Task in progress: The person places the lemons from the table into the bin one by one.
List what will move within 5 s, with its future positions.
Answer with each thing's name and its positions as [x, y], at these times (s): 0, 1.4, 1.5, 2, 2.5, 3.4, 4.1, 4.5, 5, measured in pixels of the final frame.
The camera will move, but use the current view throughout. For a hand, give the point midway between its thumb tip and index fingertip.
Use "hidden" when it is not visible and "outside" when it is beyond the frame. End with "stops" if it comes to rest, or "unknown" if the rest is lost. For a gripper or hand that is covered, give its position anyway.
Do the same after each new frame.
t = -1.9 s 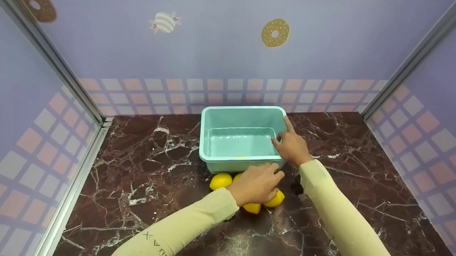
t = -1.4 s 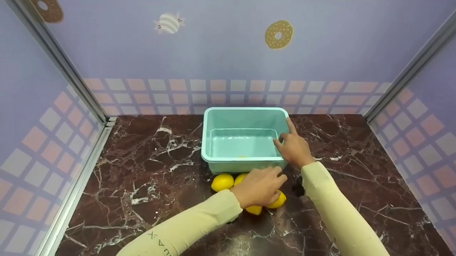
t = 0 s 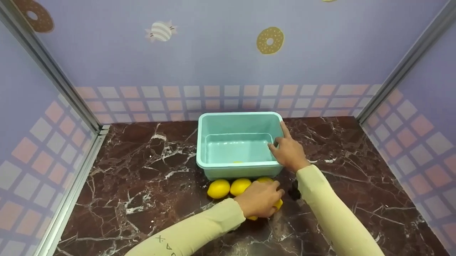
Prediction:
left hand: [275, 198] [275, 201] [275, 202] [273, 203] stops

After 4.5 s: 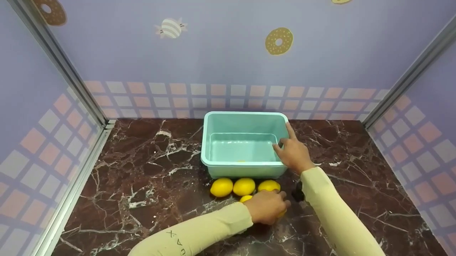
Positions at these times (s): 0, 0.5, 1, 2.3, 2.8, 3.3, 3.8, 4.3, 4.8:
yellow lemon: [281, 212] [281, 212] [280, 211] [277, 210] [276, 208] [275, 206] [274, 204] [274, 202] [274, 199]
left hand: [278, 207] [278, 207] [278, 207] [274, 205] [275, 203] [275, 201] [274, 199] [272, 197] [272, 195]

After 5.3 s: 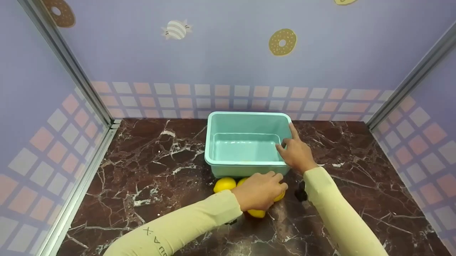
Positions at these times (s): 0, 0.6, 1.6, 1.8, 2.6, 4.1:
yellow lemon: [278, 195] [278, 192] [279, 184] [279, 183] [279, 176] [277, 166]
left hand: [274, 191] [274, 188] [275, 181] [274, 180] [276, 172] [275, 162]

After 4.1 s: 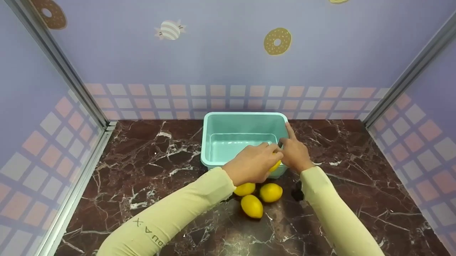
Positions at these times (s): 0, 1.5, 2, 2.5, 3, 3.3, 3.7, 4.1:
yellow lemon: [274, 166] [272, 158] [271, 155] [269, 152] [267, 149] [265, 146] [263, 144] [261, 143]
left hand: [271, 162] [270, 155] [268, 154] [267, 150] [265, 147] [263, 143] [261, 142] [260, 140]

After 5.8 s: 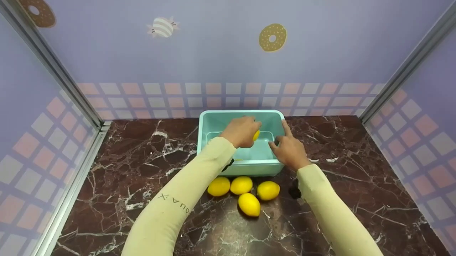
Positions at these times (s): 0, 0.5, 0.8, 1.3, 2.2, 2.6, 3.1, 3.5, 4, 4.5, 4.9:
yellow lemon: [255, 135] [255, 135] [254, 134] [253, 133] [248, 155] stops
left hand: [252, 132] [251, 132] [250, 131] [250, 130] [248, 130] [247, 131] [245, 133] [245, 135] [247, 137] [249, 139] [250, 142]

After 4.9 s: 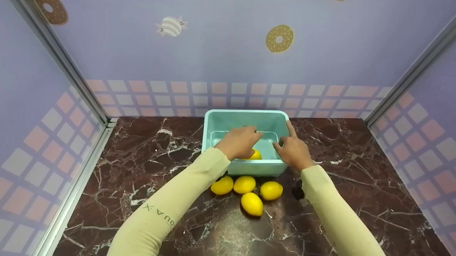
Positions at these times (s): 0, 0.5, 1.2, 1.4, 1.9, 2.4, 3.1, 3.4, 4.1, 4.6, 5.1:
left hand: [254, 141] [255, 145] [255, 151] [257, 152] [259, 157] [259, 159] [257, 164] [258, 165] [257, 169] [256, 175] [254, 178]

